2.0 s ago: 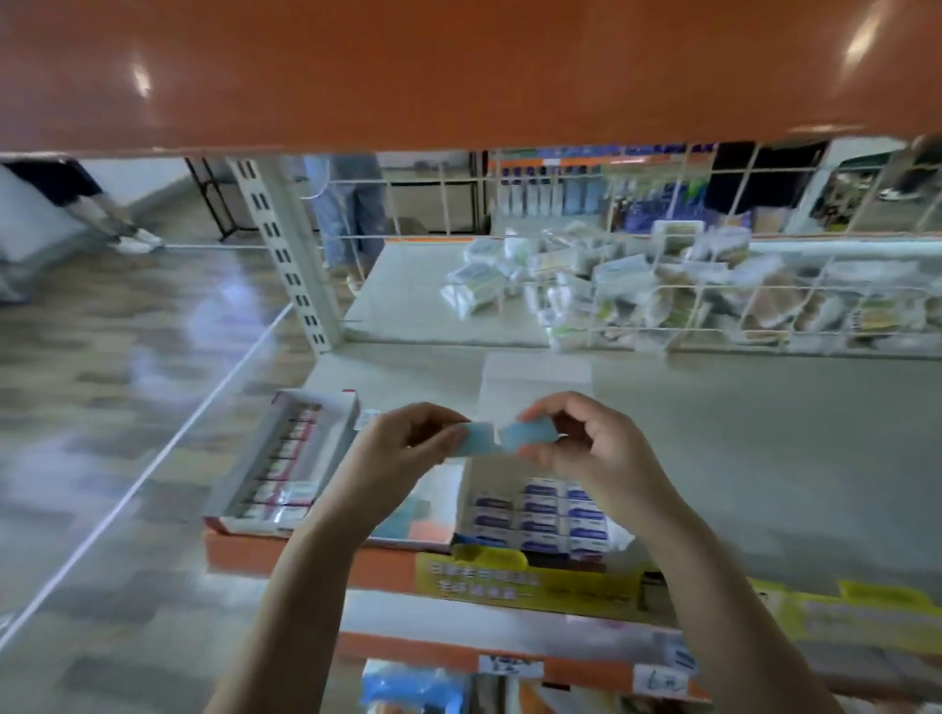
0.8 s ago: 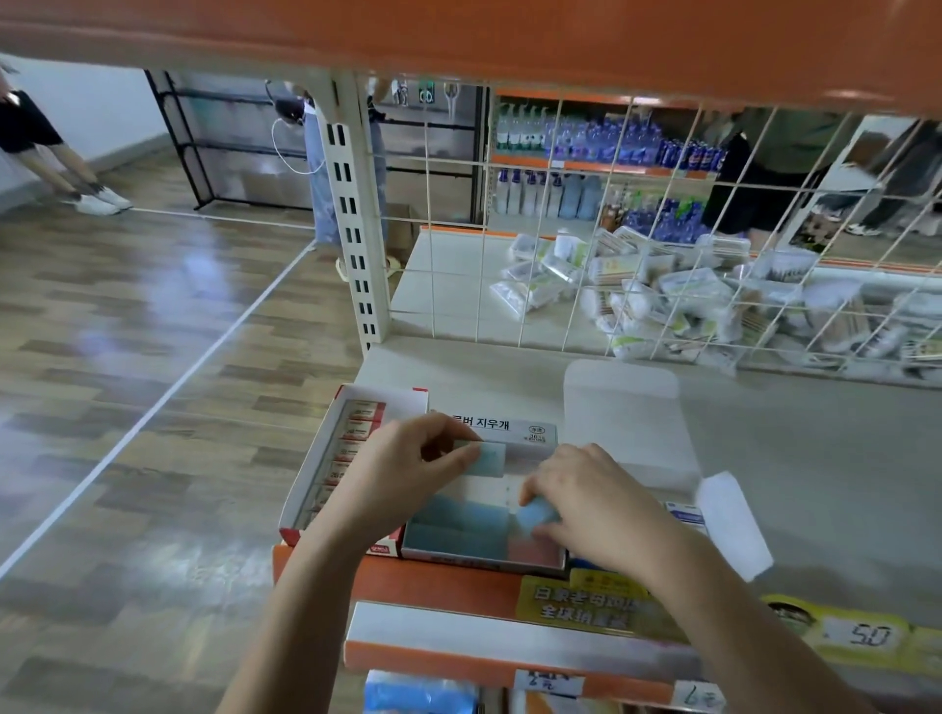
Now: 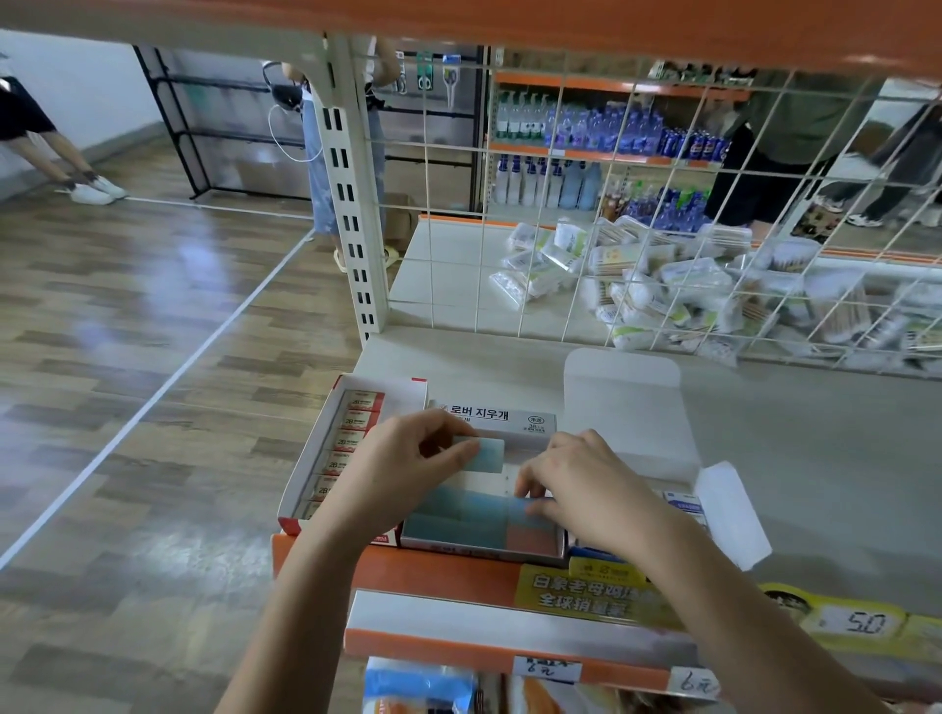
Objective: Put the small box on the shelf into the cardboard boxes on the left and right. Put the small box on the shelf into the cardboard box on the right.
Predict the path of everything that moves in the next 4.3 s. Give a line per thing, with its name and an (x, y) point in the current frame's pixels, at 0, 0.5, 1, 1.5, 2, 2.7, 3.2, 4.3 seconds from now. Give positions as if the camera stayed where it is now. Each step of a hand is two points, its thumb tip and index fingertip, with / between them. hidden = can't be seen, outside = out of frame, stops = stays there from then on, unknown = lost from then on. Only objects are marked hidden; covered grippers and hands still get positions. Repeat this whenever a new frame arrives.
light blue eraser: (483, 455) (519, 447) hidden hidden hidden hidden hidden hidden
left hand: (478, 442)/(483, 440) (514, 427)/(517, 423) (535, 471)/(532, 466) (543, 453)/(539, 455) (873, 440)/(859, 405) outside outside outside
right hand: (511, 494)/(501, 479) (534, 462)/(526, 435) (569, 462)/(572, 425) (566, 453)/(569, 425) (875, 473)/(869, 431) outside outside outside

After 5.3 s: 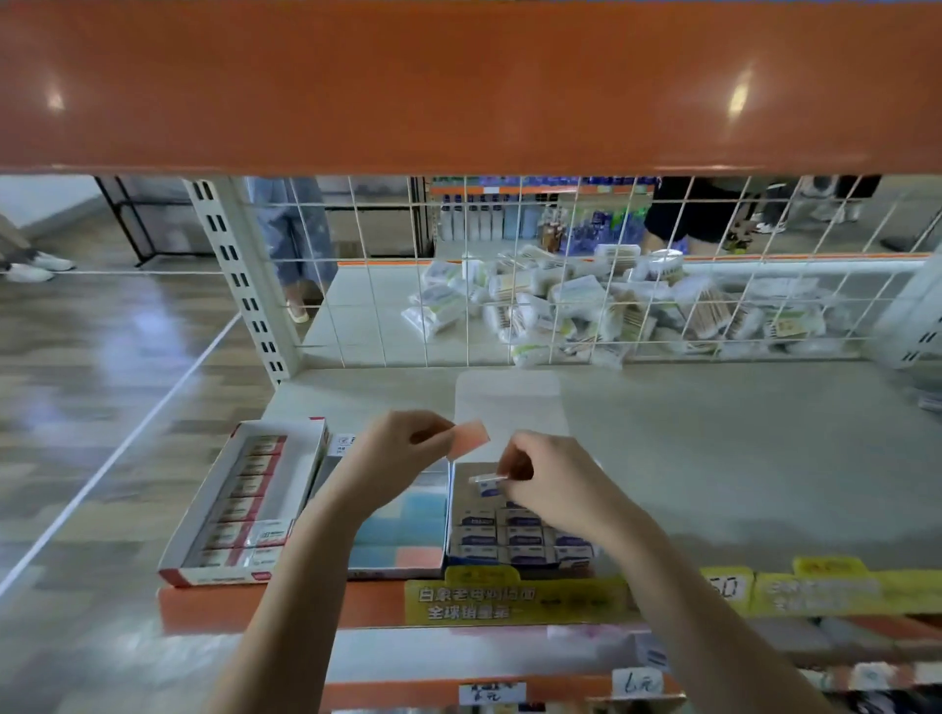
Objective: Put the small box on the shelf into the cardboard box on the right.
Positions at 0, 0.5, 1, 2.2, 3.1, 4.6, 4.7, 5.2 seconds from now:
pink eraser: (467, 439) (447, 452) (433, 457) (432, 459) (378, 490) (386, 506) stops
small white and blue boxed eraser: (490, 483) (480, 493) (478, 495) (478, 502) hidden (476, 504) (476, 504) hidden
left hand: (459, 432)/(466, 437) (439, 446)/(449, 452) (423, 452)/(438, 456) (420, 455)/(435, 457) (376, 470)/(384, 471) (496, 404)/(495, 399) (567, 401)/(566, 388) (921, 490)/(913, 450)
right hand: (502, 477)/(497, 471) (479, 477)/(477, 477) (479, 482)/(470, 474) (474, 491)/(468, 484) (427, 467)/(478, 492) (513, 439)/(529, 440) (580, 437)/(586, 416) outside

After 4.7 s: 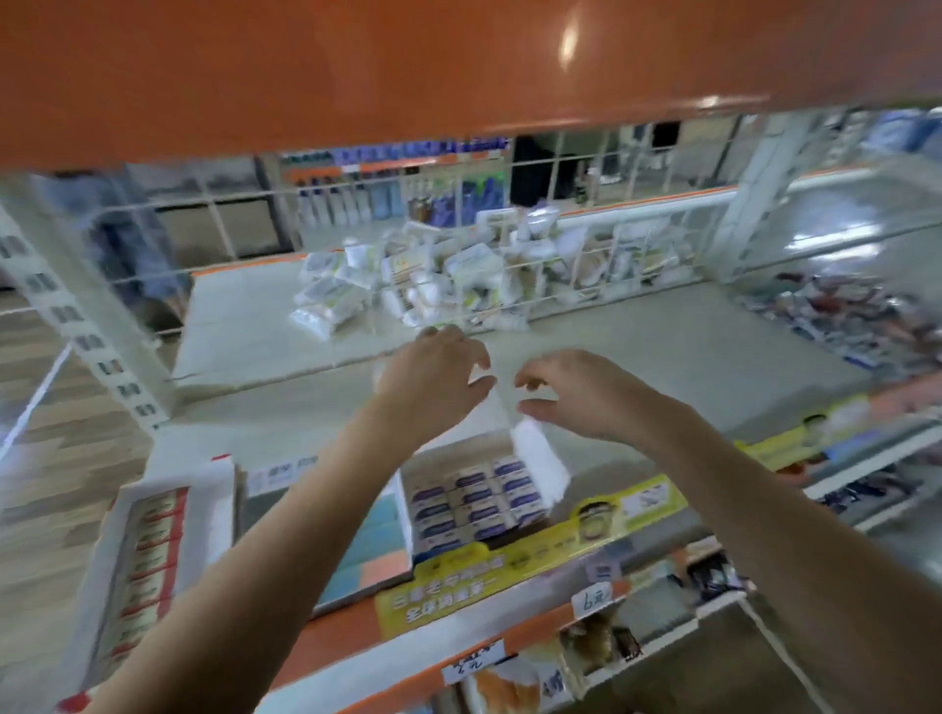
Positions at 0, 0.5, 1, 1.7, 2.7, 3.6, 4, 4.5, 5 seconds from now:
small white and blue boxed eraser: hidden hidden hidden hidden (710, 349) (379, 476) (361, 483) (372, 475) (424, 443)
small white and blue boxed eraser: hidden hidden (862, 355) (856, 356) (758, 344) (439, 462) (425, 467) (426, 470) (426, 478)
left hand: (494, 370)/(488, 358) (767, 375)/(756, 345) (824, 332)/(823, 319) (778, 352)/(790, 335) (709, 369)/(717, 342) (376, 495)/(367, 476) (355, 500)/(347, 483) (366, 490)/(360, 471) (420, 443)/(417, 423)
right hand: (513, 401)/(512, 380) (803, 385)/(795, 354) (876, 356)/(864, 339) (864, 346)/(851, 341) (756, 358)/(741, 340) (440, 468)/(426, 449) (436, 493)/(425, 473) (432, 464)/(422, 459) (467, 438)/(455, 431)

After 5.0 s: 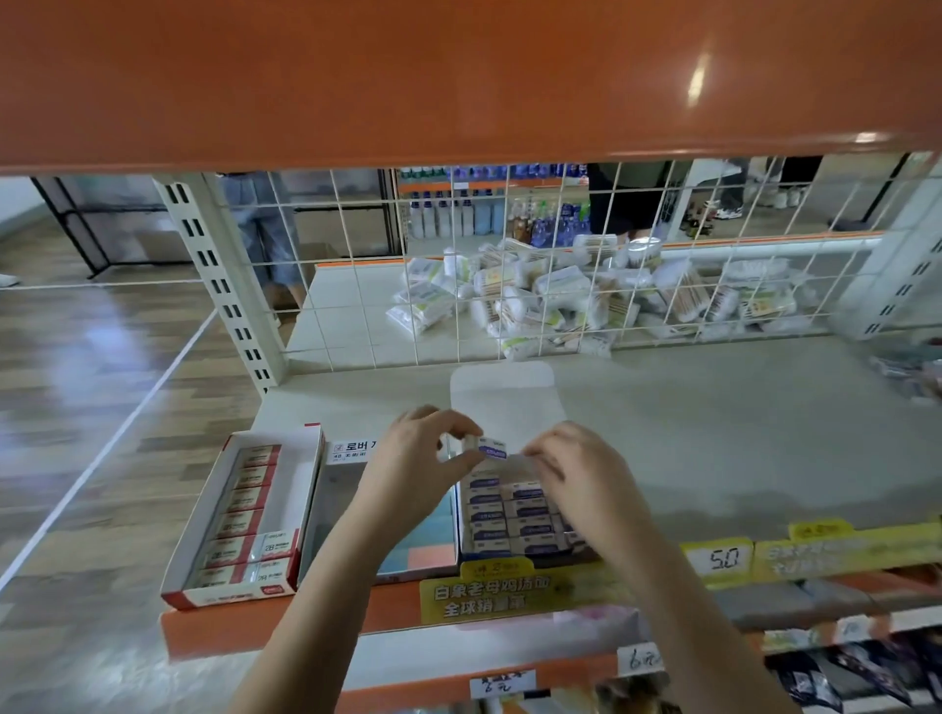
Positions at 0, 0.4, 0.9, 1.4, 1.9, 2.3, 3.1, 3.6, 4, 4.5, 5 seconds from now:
small white and blue boxed eraser: (487, 448) (539, 469) hidden hidden hidden hidden hidden hidden hidden hidden hidden
small white and blue boxed eraser: hidden hidden hidden hidden hidden hidden hidden outside (893, 402) (630, 424) (522, 452)
small white and blue boxed eraser: hidden hidden hidden hidden hidden hidden outside outside outside (688, 409) (567, 453)
left hand: (484, 447)/(484, 428) (539, 449)/(542, 432) (509, 456)/(516, 446) (523, 455)/(537, 458) (738, 390)/(723, 382) outside outside outside (890, 405)/(886, 392) (625, 431)/(625, 409) (522, 450)/(521, 426)
right hand: (530, 452)/(519, 443) (597, 452)/(589, 426) (599, 454)/(594, 426) (599, 455)/(594, 428) (749, 437)/(742, 419) outside outside outside outside (685, 416)/(674, 401) (559, 454)/(550, 439)

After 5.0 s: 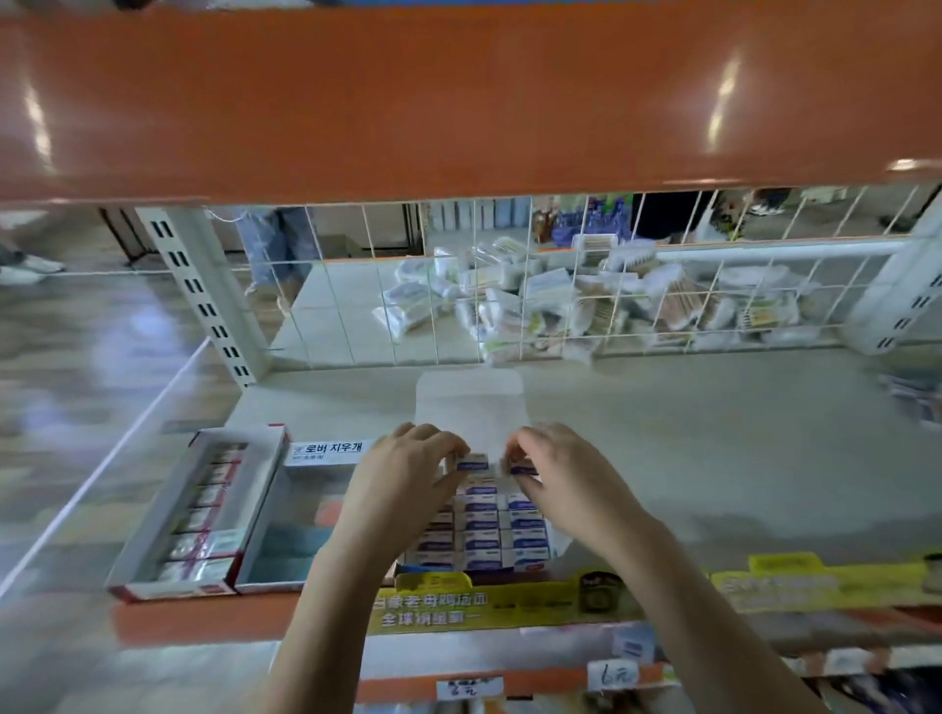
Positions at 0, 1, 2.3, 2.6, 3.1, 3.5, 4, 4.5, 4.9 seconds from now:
small white and blue boxed eraser: (471, 464) (459, 495) (466, 519) (467, 521) (478, 522) hidden hidden hidden hidden
small white and blue boxed eraser: (520, 467) (510, 483) (517, 490) (518, 491) (524, 489) (524, 489) (524, 489) hidden hidden
left hand: (470, 462)/(473, 437) (463, 487)/(474, 460) (474, 512)/(482, 486) (472, 515)/(479, 490) (477, 500)/(490, 490) (513, 466)/(519, 454) (509, 465)/(508, 459) (540, 444)/(530, 443) (867, 425)/(838, 409)
right hand: (510, 467)/(503, 451) (511, 483)/(499, 465) (526, 516)/(513, 491) (507, 484)/(501, 471) (538, 469)/(535, 429) (555, 472)/(560, 437) (557, 474)/(562, 441) (572, 461)/(570, 437) (808, 458)/(799, 429)

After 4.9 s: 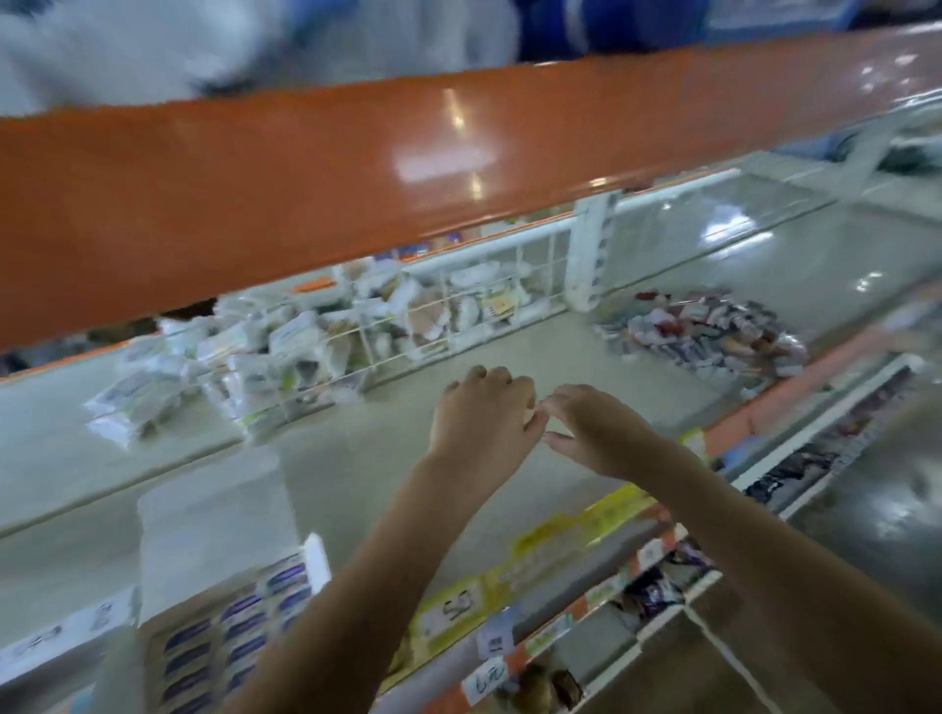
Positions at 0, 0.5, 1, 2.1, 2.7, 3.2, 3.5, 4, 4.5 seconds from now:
small white and blue boxed eraser: hidden hidden hidden (548, 406) (326, 541) (219, 617) (216, 613) (224, 620) (226, 603)
small white and blue boxed eraser: hidden hidden hidden (587, 395) (373, 508) (271, 592) (281, 592) (289, 597) (295, 588)
left hand: (546, 398)/(533, 386) (680, 378)/(676, 365) (659, 357)/(664, 346) (548, 409)/(547, 397) (326, 555)/(324, 531) (219, 616)/(214, 585) (214, 601)/(213, 570) (219, 602)/(227, 567) (224, 588)/(229, 561)
right hand: (538, 429)/(530, 404) (732, 376)/(731, 352) (722, 342)/(735, 341) (597, 401)/(592, 387) (383, 515)/(371, 495) (270, 587)/(261, 565) (277, 585)/(267, 563) (272, 605)/(282, 574) (301, 617)/(296, 591)

